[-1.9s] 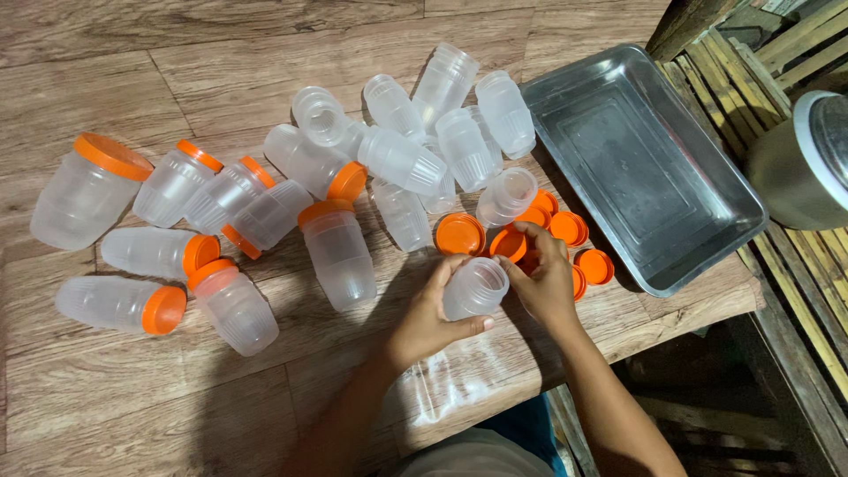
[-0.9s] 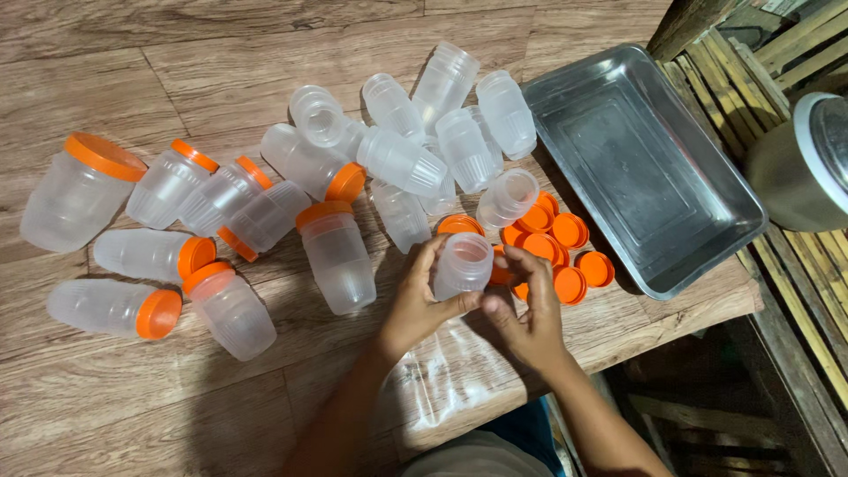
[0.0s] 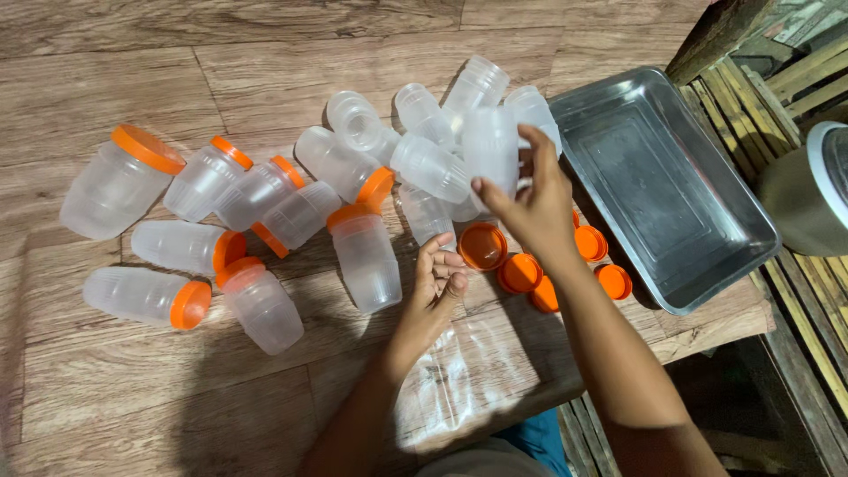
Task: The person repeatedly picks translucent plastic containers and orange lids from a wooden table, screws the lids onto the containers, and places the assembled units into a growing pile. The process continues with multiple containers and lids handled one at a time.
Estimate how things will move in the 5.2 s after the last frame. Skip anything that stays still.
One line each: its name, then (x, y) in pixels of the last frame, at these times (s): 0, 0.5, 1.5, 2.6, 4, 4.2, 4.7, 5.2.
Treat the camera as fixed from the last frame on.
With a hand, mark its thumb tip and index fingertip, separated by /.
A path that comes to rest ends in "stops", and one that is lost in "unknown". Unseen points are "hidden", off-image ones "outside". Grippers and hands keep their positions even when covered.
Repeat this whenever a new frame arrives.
translucent plastic container without lid: (490, 152) (450, 85) (452, 92) stops
ribbed translucent container with orange lid: (297, 219) (297, 219) (297, 219) (297, 219) (276, 222) (281, 217) (329, 189) (416, 197)
left hand: (464, 274)/(448, 236) (461, 272)/(444, 232) (453, 269)/(436, 233) (448, 285)/(459, 281) (360, 266)/(355, 272) (361, 259)/(356, 274) (368, 253)/(354, 267) (359, 245)/(352, 247)
right hand: (474, 183)/(521, 125) (439, 113)/(477, 61) (467, 243)/(479, 198) (305, 209)/(293, 171) (277, 246)/(239, 206) (288, 248)/(255, 190) (330, 222)/(333, 158) (424, 224)/(448, 166)

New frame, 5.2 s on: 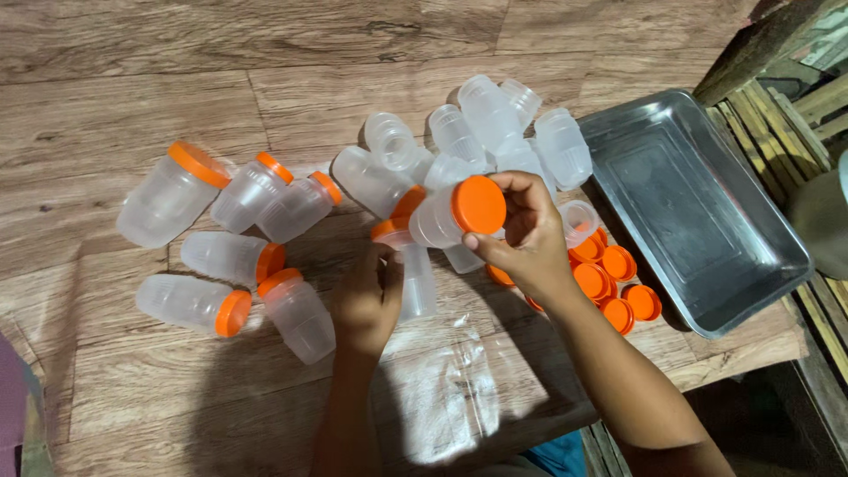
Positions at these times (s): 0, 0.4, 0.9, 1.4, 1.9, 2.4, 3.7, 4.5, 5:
ribbed translucent container with orange lid: (456, 212) (481, 258) (506, 303) (514, 313) (517, 312) (517, 316) stops
left hand: (399, 257)/(392, 258) (482, 307)/(449, 252) (511, 335)/(500, 273) (526, 347)/(511, 286) (533, 349)/(508, 287) (532, 350)/(506, 284) (536, 360)/(507, 320) (534, 370)/(506, 295) (535, 359)/(511, 291)
right hand: (466, 238)/(489, 183) (500, 281)/(516, 231) (515, 317)/(525, 270) (525, 313)/(534, 281) (527, 302)/(531, 289) (526, 297)/(533, 287) (529, 305)/(536, 313) (530, 302)/(538, 305) (529, 300)/(535, 300)

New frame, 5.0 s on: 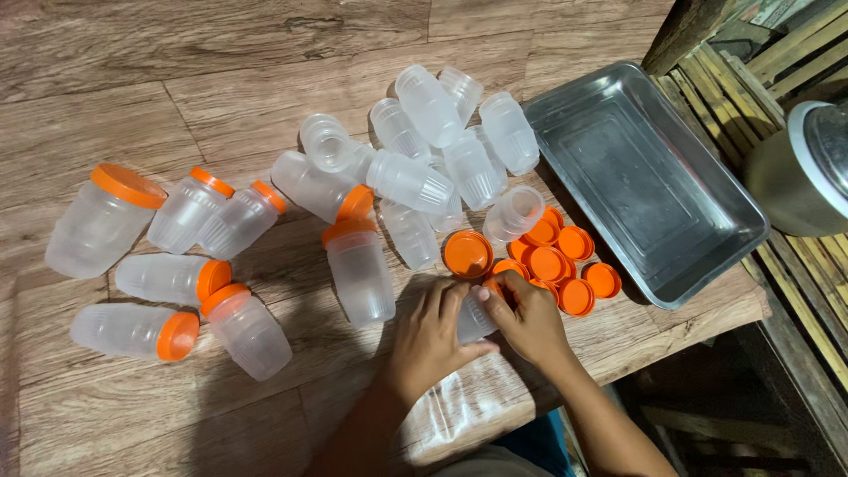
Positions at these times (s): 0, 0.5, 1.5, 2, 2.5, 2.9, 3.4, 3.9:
right hand: (482, 291)/(491, 290) (484, 299)/(493, 293) (484, 297)/(496, 287) (484, 297)/(499, 288) (487, 295)/(496, 285) (486, 302)/(496, 299) (491, 298)/(492, 282) (487, 309)/(490, 293)

